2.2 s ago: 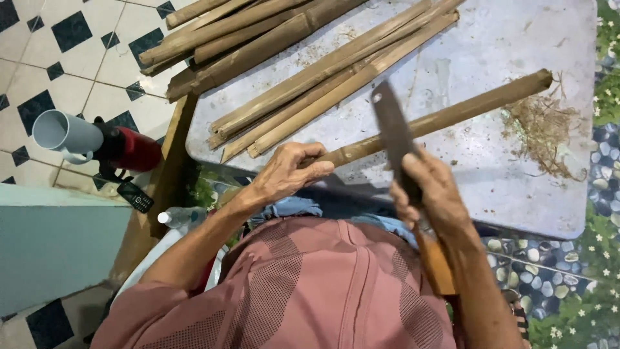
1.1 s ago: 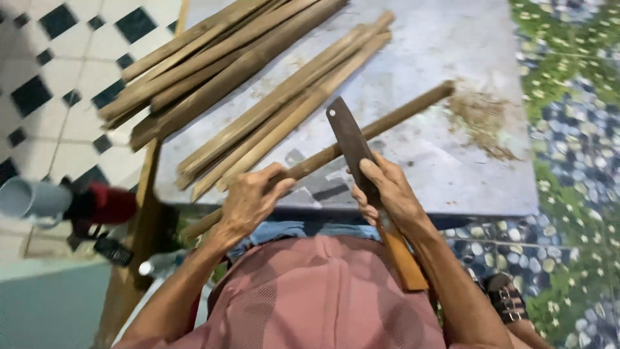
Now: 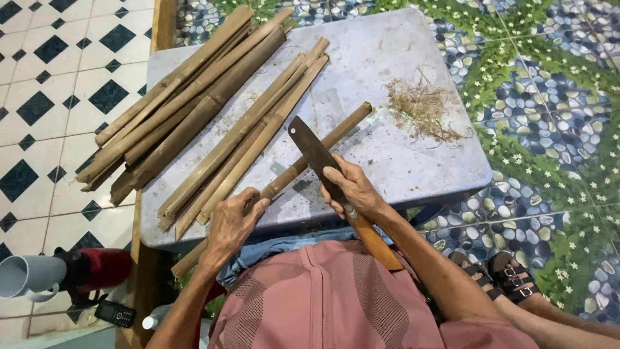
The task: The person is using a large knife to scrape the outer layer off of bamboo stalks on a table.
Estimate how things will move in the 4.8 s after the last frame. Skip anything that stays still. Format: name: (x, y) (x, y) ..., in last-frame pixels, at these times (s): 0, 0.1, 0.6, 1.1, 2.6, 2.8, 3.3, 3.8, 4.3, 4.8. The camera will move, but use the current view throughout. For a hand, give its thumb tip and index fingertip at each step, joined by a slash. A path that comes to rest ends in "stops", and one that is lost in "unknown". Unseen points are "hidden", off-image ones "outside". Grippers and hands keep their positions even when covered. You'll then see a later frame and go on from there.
large knife with wooden handle: (340, 192) (340, 192) (340, 192) (342, 192) (347, 182) (350, 185) (370, 138) (352, 146) (344, 152) (354, 150)
split bamboo strip: (278, 184) (278, 185) (275, 187) (275, 187) (275, 188) (275, 186) (284, 175) (289, 173) (291, 175) (303, 176)
left hand: (265, 201)/(258, 203) (264, 200)/(258, 203) (266, 201)/(258, 204) (265, 200)/(258, 207) (265, 201)/(259, 202) (267, 199)/(260, 200) (261, 200)/(257, 204) (263, 201)/(263, 204) (269, 201)/(266, 203) (278, 221)/(291, 204)
right hand: (323, 169)/(322, 154) (324, 169)/(320, 154) (323, 170)/(313, 158) (325, 170)/(314, 157) (366, 150)/(327, 186) (355, 165)/(323, 175) (363, 129)/(367, 132) (342, 142)/(347, 150) (339, 147)/(340, 157) (346, 144)/(348, 152)

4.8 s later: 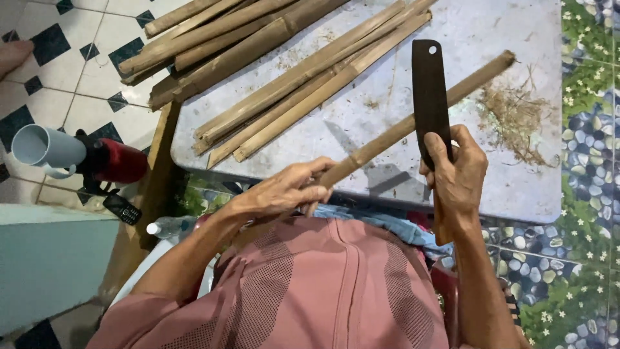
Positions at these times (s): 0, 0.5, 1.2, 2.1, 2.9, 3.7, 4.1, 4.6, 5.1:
large knife with wooden handle: (437, 142) (437, 142) (431, 139) (432, 141) (430, 144) (420, 183) (396, 183) (388, 193) (377, 198)
split bamboo strip: (369, 151) (358, 169) (351, 172) (351, 172) (351, 172) (363, 112) (368, 123) (375, 119) (371, 125)
left hand: (326, 191)/(342, 176) (329, 197)/(350, 179) (326, 185)/(346, 177) (324, 186)/(344, 177) (323, 186)/(343, 177) (301, 176)/(321, 156) (308, 172)/(322, 162) (311, 171)/(324, 164) (316, 172)/(328, 165)
right hand: (431, 132)/(428, 141) (431, 138)/(438, 151) (423, 131)/(433, 108) (420, 135)/(429, 108) (418, 144)/(429, 142) (415, 169)/(410, 151) (391, 174)/(385, 147) (371, 182)/(376, 160) (360, 178)/(355, 155)

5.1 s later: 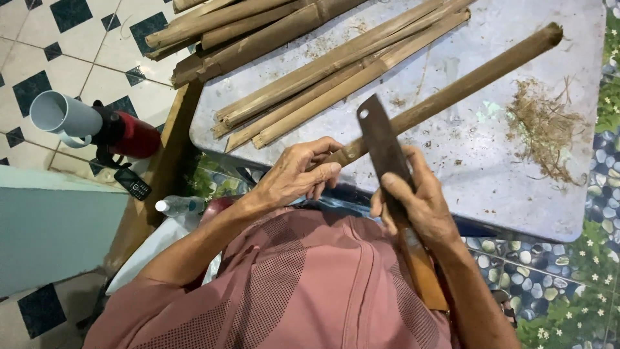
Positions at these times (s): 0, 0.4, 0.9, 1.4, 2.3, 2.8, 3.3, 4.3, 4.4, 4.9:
large knife with wooden handle: (400, 199) (383, 211) (385, 210) (411, 199) (403, 202) (411, 199) (414, 198) (405, 201) (443, 188) (393, 204)
split bamboo strip: (402, 123) (403, 132) (405, 136) (400, 144) (403, 148) (397, 150) (398, 149) (397, 153) (392, 152) (393, 146)
left hand: (339, 166)/(352, 159) (340, 168)/(348, 172) (344, 170)/(346, 172) (341, 174)/(347, 179) (344, 174)/(345, 181) (342, 174)/(337, 182) (340, 172)/(343, 177) (341, 175)/(344, 176) (337, 172)/(344, 173) (337, 171)/(337, 171)
right hand: (386, 176)/(382, 152) (369, 189)/(366, 143) (382, 186)/(375, 150) (403, 174)/(409, 135) (393, 179)/(384, 150) (401, 171)/(393, 150) (404, 174)/(395, 146) (389, 179)/(381, 155) (439, 157)/(428, 135) (378, 183)/(372, 158)

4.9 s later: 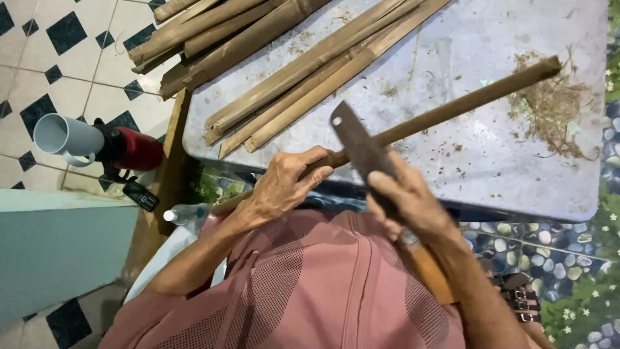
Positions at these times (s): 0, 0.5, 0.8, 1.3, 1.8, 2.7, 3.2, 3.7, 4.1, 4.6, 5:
large knife with wooden handle: (388, 199) (397, 194) (383, 201) (426, 184) (379, 205) (403, 192) (393, 198) (376, 207) (448, 175) (480, 166) (384, 205)
split bamboo strip: (385, 139) (377, 143) (387, 135) (374, 139) (391, 126) (391, 135) (391, 134) (389, 128) (358, 144) (348, 149) (364, 142)
left hand: (329, 169)/(330, 169) (333, 165)/(341, 157) (333, 168)/(335, 170) (325, 166)/(327, 176) (324, 155)/(341, 162) (323, 159)/(344, 161) (321, 160)/(346, 159) (328, 157)/(347, 158) (312, 162)/(325, 160) (311, 161)/(322, 163) (328, 162)/(324, 165)
right hand: (372, 178)/(364, 153) (381, 166)/(375, 145) (362, 178)/(353, 152) (413, 148)/(408, 118) (359, 181)/(356, 143) (389, 164)/(387, 119) (377, 170)/(377, 135) (355, 183)/(359, 140) (439, 143)/(448, 101) (479, 128)/(470, 105) (361, 179)/(364, 145)

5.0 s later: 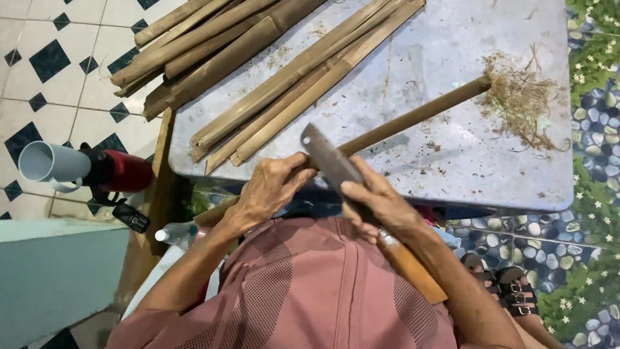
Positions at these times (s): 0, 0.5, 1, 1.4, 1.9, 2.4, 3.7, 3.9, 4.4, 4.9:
large knife with wooden handle: (368, 210) (459, 170) (418, 172) (412, 178) (411, 181) (412, 180) (418, 149) (418, 158) (414, 169) (415, 181)
split bamboo strip: (345, 150) (328, 157) (314, 150) (310, 150) (314, 148) (310, 150) (315, 150) (314, 149) (307, 153) (308, 152)
left hand: (311, 172)/(308, 175) (303, 171)/(301, 170) (296, 167)/(294, 165) (292, 168)/(289, 166) (294, 168)/(291, 163) (293, 168)/(292, 164) (291, 172)/(291, 167) (292, 170)/(290, 165) stops
right hand: (343, 187)/(346, 154) (453, 127)/(439, 107) (413, 140)/(423, 104) (407, 144)/(414, 108) (402, 146)/(405, 131) (401, 145)/(405, 132) (410, 145)/(417, 131) (410, 146)/(415, 132) (409, 145)/(405, 143) (406, 146)/(402, 135)

